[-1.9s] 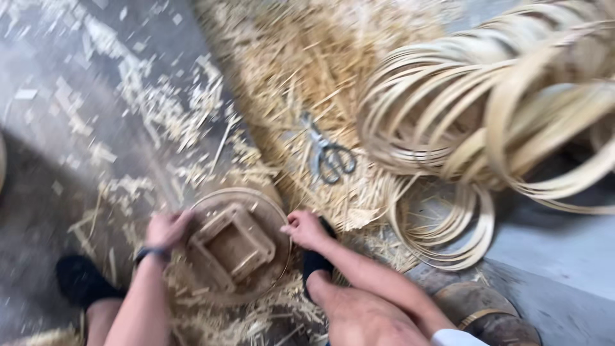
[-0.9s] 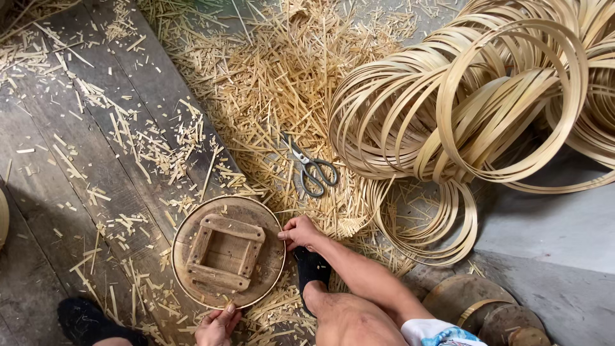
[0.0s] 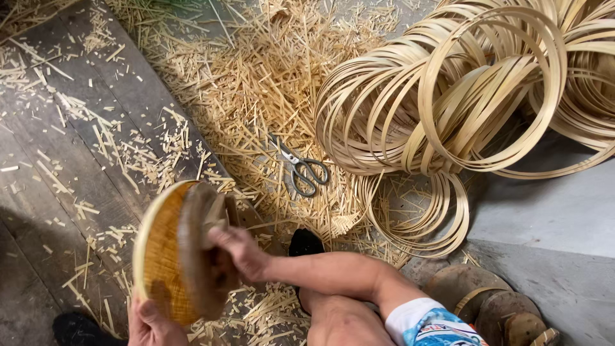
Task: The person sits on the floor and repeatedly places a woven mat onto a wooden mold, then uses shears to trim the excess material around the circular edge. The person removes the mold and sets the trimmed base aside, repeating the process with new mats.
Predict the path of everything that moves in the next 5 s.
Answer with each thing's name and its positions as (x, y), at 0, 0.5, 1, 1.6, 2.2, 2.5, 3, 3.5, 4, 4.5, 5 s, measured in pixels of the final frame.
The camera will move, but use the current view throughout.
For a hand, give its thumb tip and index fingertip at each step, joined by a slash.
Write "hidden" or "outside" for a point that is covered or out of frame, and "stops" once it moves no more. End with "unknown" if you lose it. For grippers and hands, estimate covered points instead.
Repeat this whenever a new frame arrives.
round wooden mold: (207, 252) (294, 233) (265, 236) (251, 222) (227, 227) hidden hidden hidden hidden hidden hidden
round woven bamboo tray: (171, 256) (204, 263) (56, 135) stops
woven bamboo mat: hidden outside outside outside outside (207, 262) (219, 248) (204, 247) (205, 250) (216, 247) (216, 271)
left hand: (152, 301)/(161, 281) (216, 312)/(226, 313) (151, 283)/(122, 269) outside outside (233, 313)/(231, 284) (192, 280)/(187, 282) (186, 287)/(181, 294) (181, 290)/(175, 295) (180, 284)/(169, 287) (108, 281)/(85, 292)
right hand: (219, 230)/(209, 243) (324, 207)/(304, 207) (287, 204)/(260, 206) (277, 211)/(261, 205) (287, 202)/(283, 205) (270, 200)/(263, 210) (264, 220)/(267, 209) (236, 274)/(216, 252) (240, 274)/(222, 253) (348, 178)/(360, 164) (469, 155)/(459, 162)

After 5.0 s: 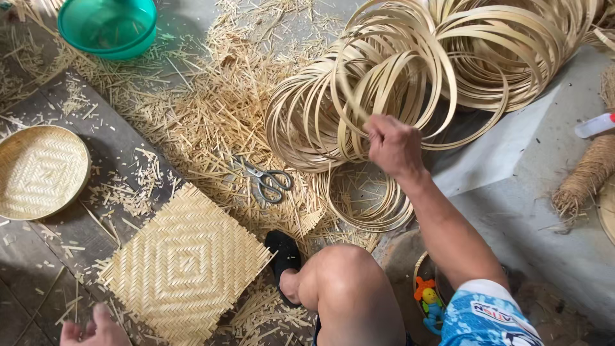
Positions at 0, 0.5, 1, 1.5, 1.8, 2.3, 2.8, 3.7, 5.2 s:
woven bamboo mat: (185, 264) (185, 264) (185, 264) (185, 264) (185, 264) (185, 264) (185, 264) (208, 244) (215, 241)
thin bamboo hoop: (384, 82) (163, 238) (190, 235) (176, 236) (186, 243) (205, 239) (215, 242) (219, 246) (229, 244)
left hand: (104, 299)/(84, 314) (59, 290)/(90, 292) (105, 301)/(127, 297) (111, 313)/(129, 315) (125, 308)/(130, 299) (172, 287)/(164, 288) (181, 288)/(173, 291) (184, 284)/(180, 286) (184, 207)/(188, 210)
right hand: (372, 122)/(368, 130) (278, 203)/(262, 210) (223, 170)/(218, 182) (219, 185)/(217, 196) (226, 204)/(222, 195) (237, 206)/(232, 200) (246, 203)/(246, 200) (253, 206)/(255, 203) (210, 187)/(221, 184)

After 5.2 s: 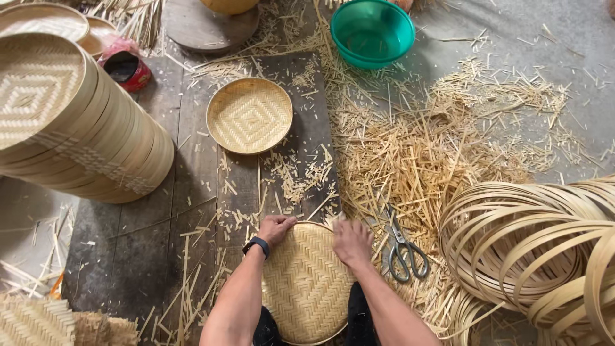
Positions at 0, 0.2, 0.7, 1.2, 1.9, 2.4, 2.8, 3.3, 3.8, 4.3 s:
woven bamboo mat: (306, 283) (308, 285) (304, 298) (307, 286) (304, 308) (299, 304) (301, 264) (307, 298) (313, 306) (301, 305)
thin bamboo hoop: (306, 284) (308, 285) (304, 300) (308, 288) (304, 311) (298, 306) (303, 267) (311, 301) (316, 304) (303, 307)
left hand: (293, 219)/(292, 222) (293, 220)/(291, 227) (259, 228)/(253, 217) (251, 255)/(261, 271) (240, 336)/(216, 326) (233, 283)/(233, 287) (220, 267)/(231, 267) (269, 292)/(246, 286) (298, 316)/(284, 289) (327, 283)/(282, 280)
right hand: (332, 223)/(339, 223) (337, 227)/(337, 244) (273, 230)/(275, 233) (256, 245)/(272, 240) outside (355, 282)/(351, 286) (399, 256)/(369, 250) (360, 279)/(368, 274) (333, 299)/(323, 271) (386, 282)/(404, 266)

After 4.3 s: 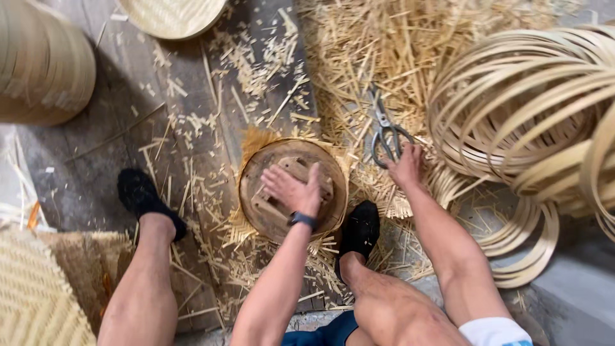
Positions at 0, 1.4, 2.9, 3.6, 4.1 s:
round wooden mold: (292, 189) (286, 187) (281, 191) (282, 190) (278, 195)
woven bamboo mat: (290, 187) (287, 189) (280, 188) (282, 189) (278, 195)
thin bamboo hoop: (292, 189) (286, 187) (281, 191) (282, 190) (278, 195)
metal shears: (386, 129) (365, 166) (351, 164) (336, 154) (340, 157)
left hand: (316, 165)/(269, 166) (320, 207)/(313, 169) (320, 206)/(285, 175) (312, 220)/(289, 178) (295, 236)/(293, 187)
right hand: (385, 160)/(405, 142) (372, 164)/(381, 168) (358, 167)/(371, 166) (358, 152)/(357, 155) (353, 161)/(360, 158)

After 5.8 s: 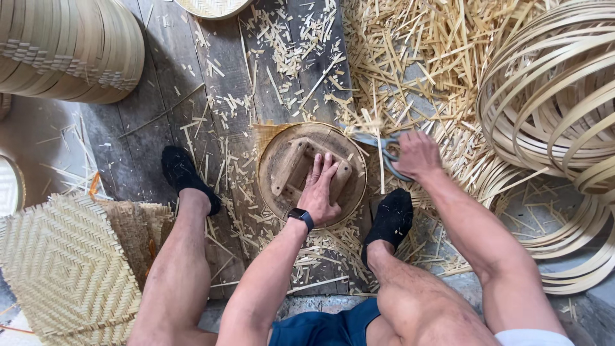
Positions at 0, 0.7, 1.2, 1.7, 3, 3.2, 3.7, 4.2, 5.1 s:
woven bamboo mat: (309, 172) (311, 168) (311, 173) (310, 175) (314, 180) (314, 178) (313, 178) (305, 188) (304, 167)
thin bamboo hoop: (311, 174) (311, 171) (311, 176) (310, 175) (314, 180) (314, 178) (313, 178) (305, 188) (304, 167)
metal shears: (382, 144) (367, 138) (363, 140) (368, 140) (425, 131) stops
left hand: (333, 203)/(335, 162) (353, 184)/(318, 157) (347, 202)/(323, 166) (334, 218)/(326, 173) (339, 130)/(336, 126) (343, 130)/(337, 126) (266, 162)/(264, 160) (263, 211)/(268, 214) (286, 203)/(281, 207)
right hand: (392, 145)/(404, 140) (381, 151)/(390, 140) (378, 141)/(388, 143) (376, 145)/(396, 147) (361, 173)/(367, 173) (363, 172)/(368, 172) (463, 105)/(468, 87) (358, 199)/(363, 191) (352, 173)/(362, 157)

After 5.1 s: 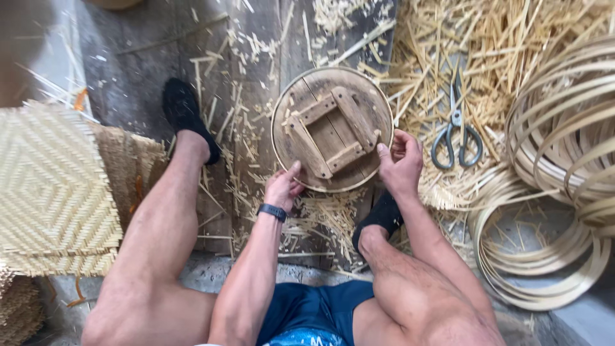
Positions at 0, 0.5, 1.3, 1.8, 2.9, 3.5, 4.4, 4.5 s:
round wooden mold: (332, 130) (371, 124) (411, 137) (367, 133) hidden hidden hidden hidden
woven bamboo mat: (332, 130) (343, 108) outside hidden hidden hidden hidden hidden
thin bamboo hoop: (332, 130) (343, 105) outside hidden hidden hidden hidden hidden
woven bamboo mat: (50, 181) (50, 181) (50, 181) (58, 176) (327, 123) (324, 118) stops
left hand: (296, 164)/(290, 167) (306, 158)/(301, 134) (268, 94)/(245, 65) (138, 174)/(117, 181) (281, 132)/(256, 123) (278, 133)/(271, 141) (275, 127)/(265, 123) (273, 127)/(262, 121)
right hand: (377, 148)/(391, 134) (378, 151)/(373, 129) (451, 151)/(432, 119) (435, 134)/(401, 120) (388, 142)/(390, 138) (332, 159)/(330, 128) (422, 152)/(437, 135) (484, 180)/(512, 169)

